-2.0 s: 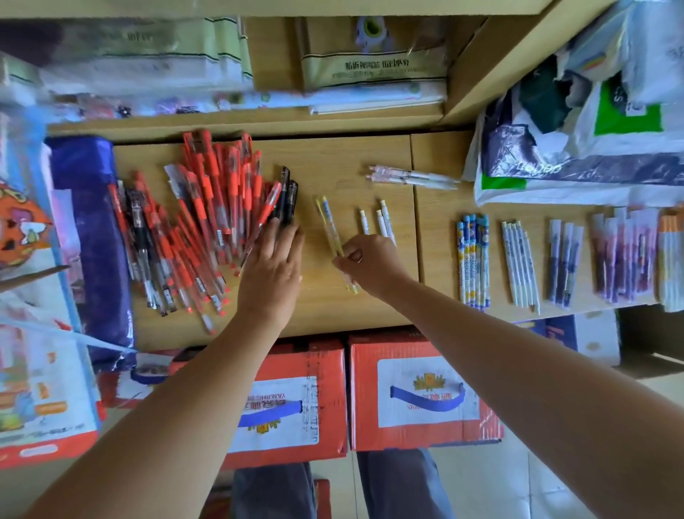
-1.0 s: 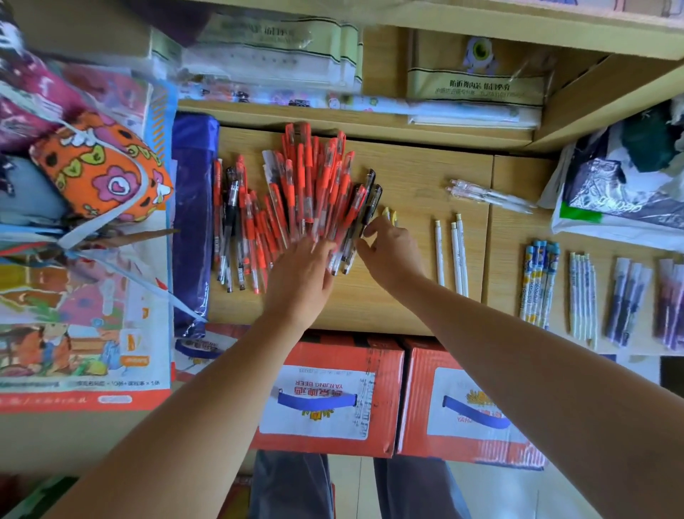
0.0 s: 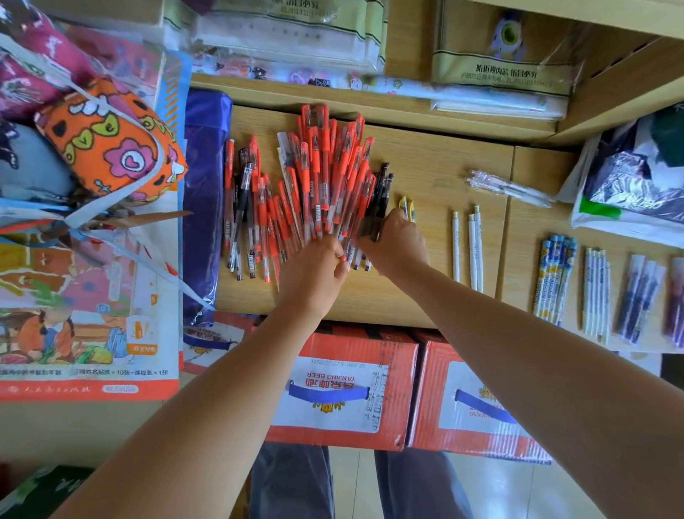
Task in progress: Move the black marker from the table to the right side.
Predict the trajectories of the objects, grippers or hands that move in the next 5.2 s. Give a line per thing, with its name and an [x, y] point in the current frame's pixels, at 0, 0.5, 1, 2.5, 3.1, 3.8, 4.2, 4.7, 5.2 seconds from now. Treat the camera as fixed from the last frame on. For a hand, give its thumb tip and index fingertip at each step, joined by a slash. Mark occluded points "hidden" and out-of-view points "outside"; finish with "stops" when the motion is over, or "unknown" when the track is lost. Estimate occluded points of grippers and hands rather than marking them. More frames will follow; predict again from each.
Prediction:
bunch of black pens: [377, 208] [386, 211] [391, 215] [204, 293] [211, 294] stops
small bunch of black pens: [243, 210] [243, 210] [243, 210] [243, 210] [243, 210] [246, 213] [248, 218] [250, 228] [249, 251]
left hand: [343, 255]/[339, 249] [343, 258]/[340, 247] [342, 263]/[344, 258] [213, 306]/[217, 314] [219, 309]/[220, 323] [221, 307]/[223, 320] [219, 306]/[221, 316] [221, 304]/[223, 317] [225, 308]/[228, 315]
right hand: [358, 230]/[387, 226] [362, 226]/[382, 255] [381, 242]/[389, 254] [263, 259]/[247, 246] [260, 247]/[263, 247] [226, 232]/[255, 241] [238, 244]/[265, 246] [248, 267]/[261, 269] [251, 277]/[267, 291]

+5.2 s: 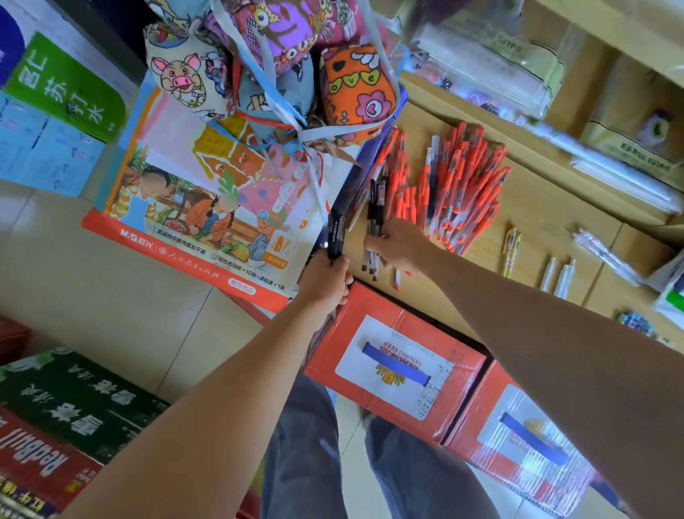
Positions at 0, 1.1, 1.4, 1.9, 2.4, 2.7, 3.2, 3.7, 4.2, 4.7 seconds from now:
bunch of black pens: [335, 242] [474, 257] [513, 247] [551, 216] [526, 206] [507, 195] [515, 200] [518, 207] [515, 209] [507, 196]
pile of red pens: [452, 193] [452, 193] [452, 193] [459, 183] [427, 184] [416, 184] [420, 189] stops
left hand: [343, 257]/[346, 263] [503, 259]/[497, 274] [546, 251]/[527, 255] [503, 224]/[510, 205] [459, 236]/[468, 213] [444, 240]/[454, 217] [495, 205]/[524, 168] [501, 213]/[521, 167] [498, 222]/[515, 175] [480, 196]/[487, 178]
right hand: [369, 241]/[384, 257] [478, 292]/[470, 281] [503, 279]/[488, 267] [547, 241]/[546, 238] [532, 230]/[533, 227] [524, 216]/[523, 197] [526, 215]/[532, 183] [525, 223]/[547, 186] [524, 226]/[539, 193] [516, 209]/[523, 184]

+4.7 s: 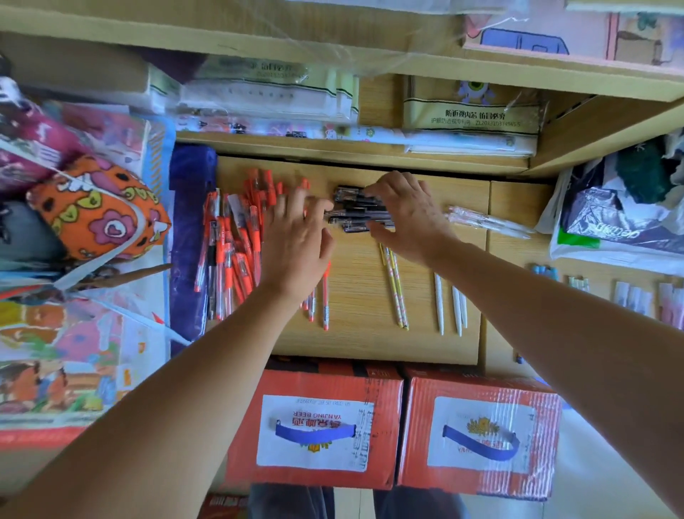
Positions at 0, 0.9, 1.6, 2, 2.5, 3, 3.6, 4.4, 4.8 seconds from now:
bunch of black pens: [361, 209] [381, 209] stops
purple pen with frosted cap: [250, 210] [250, 210] [250, 210] [246, 220] [249, 229] [243, 247] [237, 280] [251, 280] [248, 276]
purple pen with frosted cap: hidden hidden hidden hidden hidden hidden [301, 251] [299, 235] [297, 239]
left hand: [323, 230]/[322, 209] [238, 315]/[232, 287] [237, 292]/[211, 251] [237, 293]/[211, 252] [237, 293]/[213, 250] [252, 274]/[257, 286] [249, 303]/[251, 315] [261, 301]/[266, 313] [257, 299]/[267, 308]
right hand: [370, 223]/[368, 194] [270, 283]/[250, 256] [248, 220]/[250, 198] [247, 218]/[244, 190] [249, 237]/[247, 203] [240, 239]/[244, 212] [319, 259]/[309, 256] [298, 264]/[315, 265] [294, 267]/[302, 281]

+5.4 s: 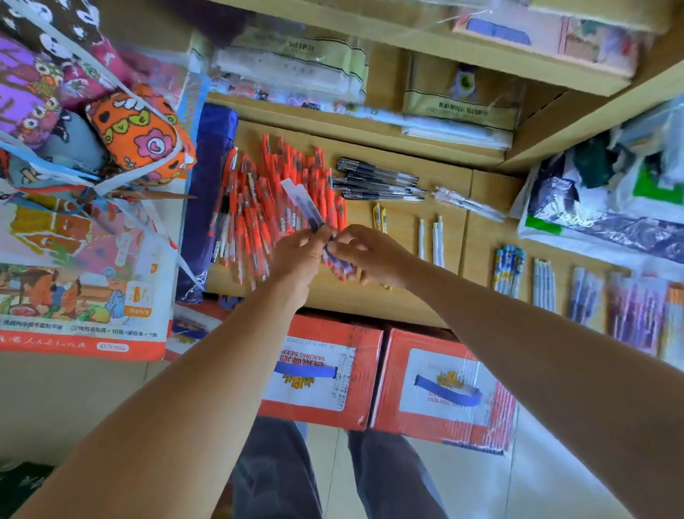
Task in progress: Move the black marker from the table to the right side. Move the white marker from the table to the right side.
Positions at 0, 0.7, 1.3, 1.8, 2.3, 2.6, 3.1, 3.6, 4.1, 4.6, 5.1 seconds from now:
purple pen with frosted cap: [313, 219] [431, 277] [593, 305] [572, 297] [576, 295] [576, 295] [576, 295] [576, 295] hidden hidden hidden
purple pen with frosted cap: [320, 222] [438, 277] [600, 308] [585, 306] [588, 300] [588, 300] [588, 300] [588, 300] hidden hidden hidden
black pen: [214, 223] [214, 223] [214, 223] [214, 223] [214, 223] [214, 223] [214, 223] [214, 223] [214, 223] [214, 223] [221, 201]
left hand: [327, 228]/[335, 237] [430, 246]/[429, 260] [560, 308]/[558, 302] [593, 330]/[576, 298] [592, 322]/[584, 308] [574, 290]/[571, 291] [349, 263]/[346, 247] [266, 274]/[268, 237] [250, 258]/[231, 221] [235, 246]/[226, 226] [239, 237]/[231, 242]
right hand: [333, 247]/[333, 254] [442, 293]/[433, 297] [588, 324]/[600, 335] [597, 329]/[604, 322] [604, 321]/[610, 318] [583, 292]/[579, 299] [390, 258]/[388, 240] [325, 255]/[321, 231] [284, 230]/[266, 208] [267, 209]/[254, 189] [270, 197]/[270, 193]

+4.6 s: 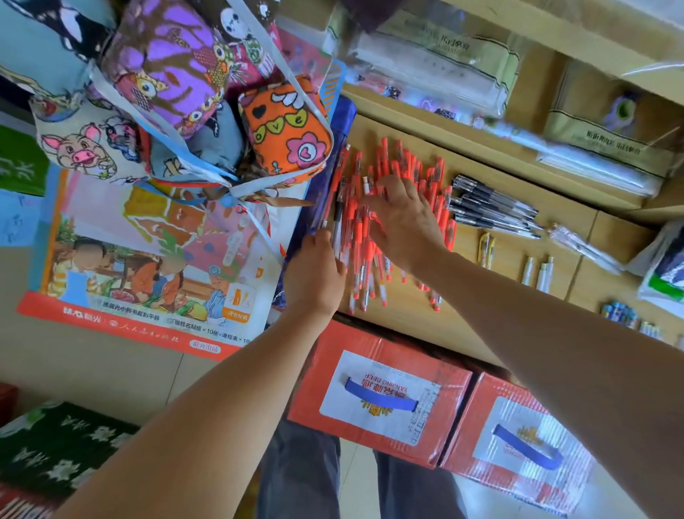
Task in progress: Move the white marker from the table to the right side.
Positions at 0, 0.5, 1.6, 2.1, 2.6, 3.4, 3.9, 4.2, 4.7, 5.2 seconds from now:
white pen: hidden hidden [374, 212] [368, 213] [390, 211] [482, 244] [527, 290] [528, 290] [560, 294] [552, 293]
black pen: [339, 219] [341, 214] [336, 227] [332, 228] [331, 221] [454, 266] [495, 288] [495, 288] [502, 288] [501, 289]
left hand: [333, 255]/[326, 231] [340, 247]/[328, 250] [336, 259]/[327, 256] [337, 263]/[331, 263] [330, 260]/[328, 262] [407, 301]/[402, 290] [417, 266]/[409, 268] [411, 258]/[402, 251] [502, 306]/[489, 315] [501, 306]/[490, 317]
right hand: [375, 222]/[363, 196] [381, 210]/[379, 204] [378, 222]/[380, 189] [363, 217]/[385, 207] [392, 187]/[396, 185] [453, 243]/[455, 255] [495, 273]/[494, 284] [500, 276]/[497, 284] [558, 287]/[535, 282] [548, 291]/[559, 279]

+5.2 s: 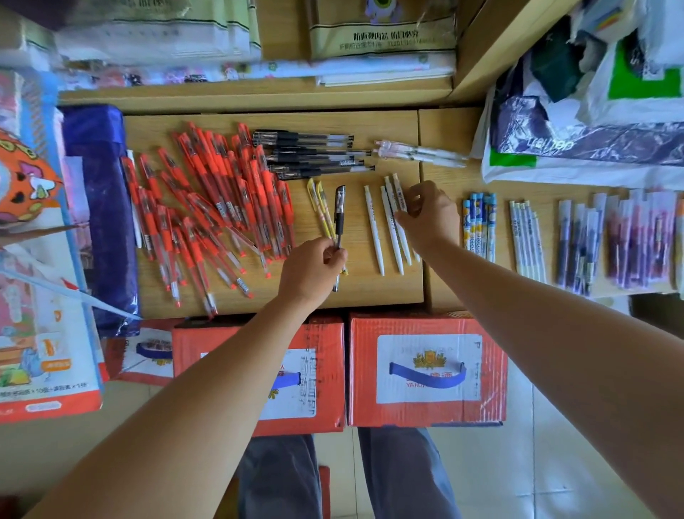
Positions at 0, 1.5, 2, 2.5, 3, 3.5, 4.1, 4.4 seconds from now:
white pen: [405, 212] [376, 217] stops
black pen: [339, 230] [290, 137] stops
pile of red pens: [214, 209] [205, 195] [199, 194] [202, 199] stops
left hand: [344, 246]/[341, 261] [281, 233]/[282, 216] [270, 232]/[269, 215] [197, 254]/[177, 250] [195, 268]/[186, 276] [177, 283]/[160, 264] [166, 281]/[143, 241] [163, 276]/[154, 268]
right hand: [400, 211]/[408, 195] [319, 144]/[304, 129] [311, 146]/[304, 134] [253, 217]/[272, 208] [259, 228]/[273, 207] [222, 251]/[206, 234] [166, 234]/[135, 200] [168, 229]/[159, 214]

